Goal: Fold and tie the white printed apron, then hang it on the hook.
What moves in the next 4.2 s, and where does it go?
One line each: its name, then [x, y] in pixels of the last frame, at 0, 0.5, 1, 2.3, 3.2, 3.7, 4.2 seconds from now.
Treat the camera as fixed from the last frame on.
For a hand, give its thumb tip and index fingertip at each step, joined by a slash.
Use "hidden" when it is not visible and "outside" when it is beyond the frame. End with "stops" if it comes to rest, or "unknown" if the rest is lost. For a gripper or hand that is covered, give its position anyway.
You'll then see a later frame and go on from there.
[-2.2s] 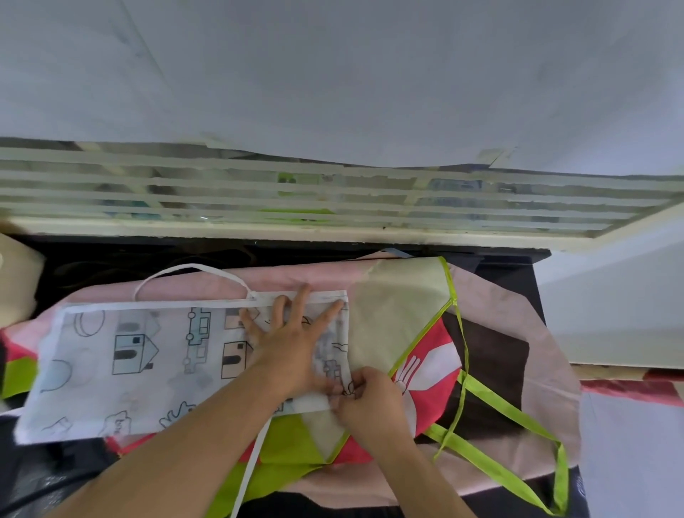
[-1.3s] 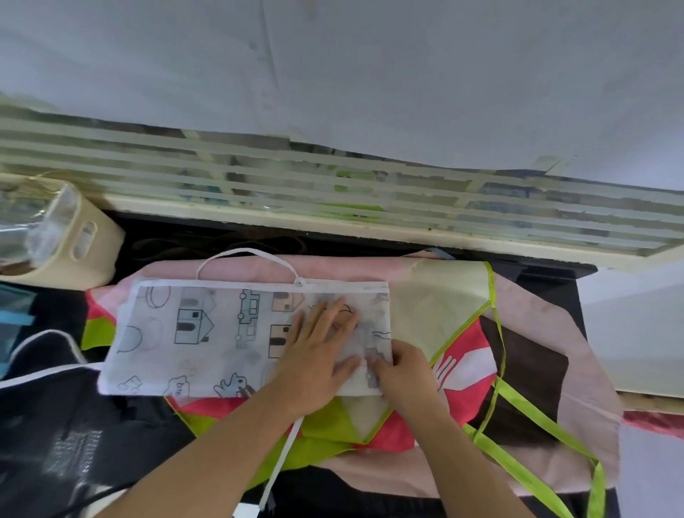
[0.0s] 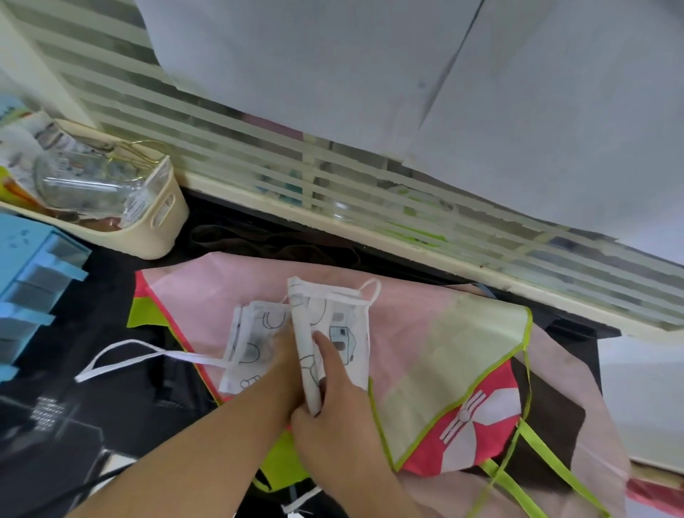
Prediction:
white printed apron: [310, 344] [284, 350] [284, 348] [322, 357] [327, 349] [291, 342] [283, 349]
right hand: [307, 409]/[316, 325] [245, 384]/[262, 319] [231, 388]/[238, 349] [359, 449]/[407, 354] [392, 400]/[386, 365] [272, 390]/[293, 327] [233, 399]/[254, 327]

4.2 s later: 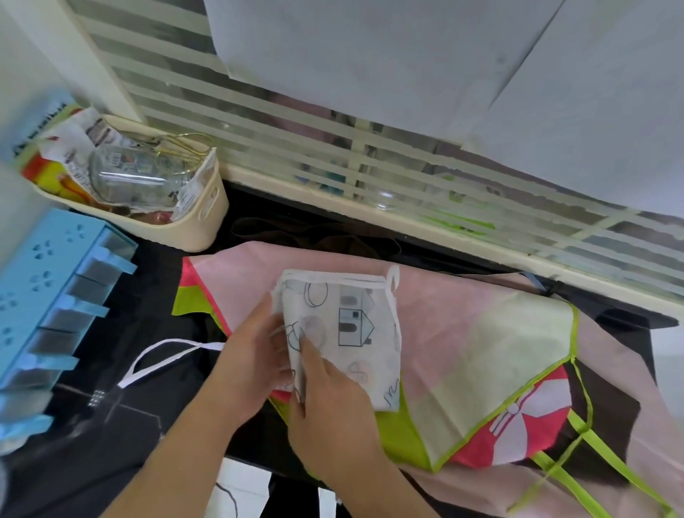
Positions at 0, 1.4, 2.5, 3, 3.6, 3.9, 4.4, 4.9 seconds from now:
white printed apron: [338, 340] [329, 335] [339, 341] [359, 362] [344, 350] [350, 355] [331, 340] [327, 344]
left hand: [277, 297]/[312, 310] [331, 347]/[331, 305] [360, 350]/[351, 295] [356, 388]/[361, 306] [359, 399]/[351, 328] [358, 418]/[350, 358] [331, 374]/[342, 327] [312, 334]/[326, 323]
right hand: [292, 389]/[310, 318] [366, 299]/[370, 286] [399, 336]/[407, 349] [405, 376]/[400, 343] [364, 373]/[361, 328] [397, 378]/[383, 344] [323, 370]/[328, 317] [304, 383]/[317, 324]

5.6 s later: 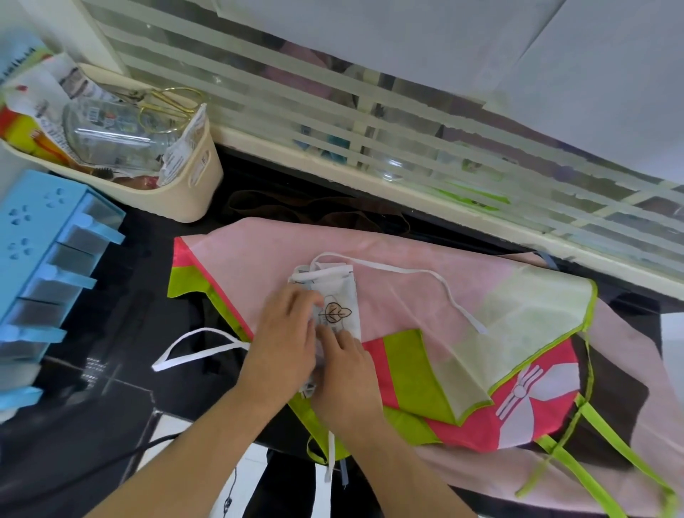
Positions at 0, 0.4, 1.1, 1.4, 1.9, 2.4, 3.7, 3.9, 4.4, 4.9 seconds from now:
white printed apron: [326, 323] [325, 326] [378, 327] [448, 348] outside outside hidden hidden hidden hidden
left hand: [313, 326]/[321, 303] [324, 354]/[339, 317] [343, 346]/[315, 397] [441, 342]/[437, 328] outside unknown
right hand: [320, 380]/[313, 333] [350, 358]/[359, 331] [401, 343]/[410, 342] [487, 363]/[483, 351] outside outside unknown

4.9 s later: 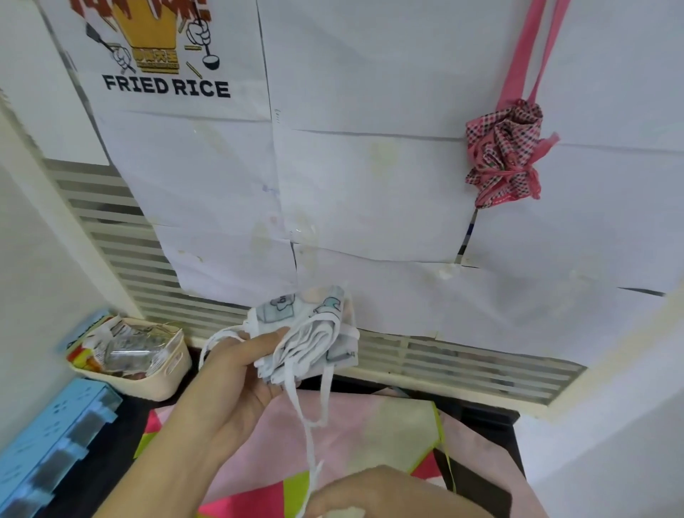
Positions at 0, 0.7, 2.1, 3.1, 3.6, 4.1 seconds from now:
white printed apron: [303, 335] [339, 349] [368, 401] [326, 307] [336, 346] [347, 387]
left hand: [286, 339]/[309, 332] [322, 349]/[321, 327] [356, 424]/[376, 372] [319, 303]/[337, 288] unknown

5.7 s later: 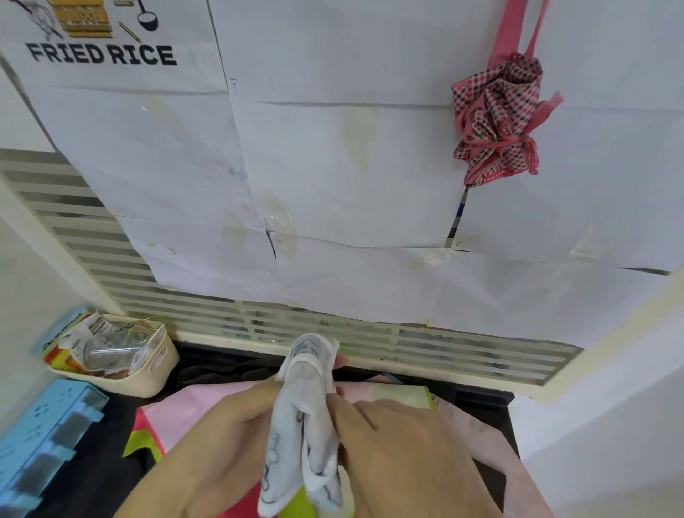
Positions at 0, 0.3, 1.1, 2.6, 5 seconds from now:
white printed apron: hidden [314, 419] [302, 399] [296, 419] [334, 503]

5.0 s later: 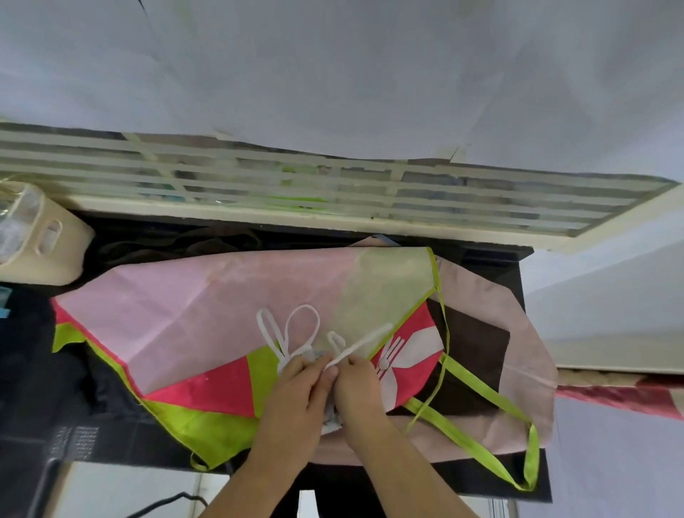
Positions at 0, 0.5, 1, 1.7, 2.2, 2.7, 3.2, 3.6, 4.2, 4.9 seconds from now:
white printed apron: [321, 387] [324, 388] [327, 404] [322, 405] [322, 409] [324, 408] [320, 404] [319, 402] [317, 391] [325, 370]
left hand: [331, 367]/[338, 352] [321, 341]/[336, 354] [335, 370]/[341, 384] [327, 362]/[335, 366] [336, 373]/[345, 373] [322, 372]/[333, 375] [317, 379]/[326, 382] [302, 378]/[310, 383] [292, 370]/[297, 382] [271, 342]/[283, 367]
right hand: [335, 361]/[327, 365] [338, 351]/[333, 360] [338, 352]/[329, 355] [331, 386]/[333, 382] [338, 376]/[333, 366] [343, 382]/[349, 385] [341, 397]/[357, 402] [363, 387]/[373, 407] [369, 382]/[365, 395] [402, 347]/[408, 372]

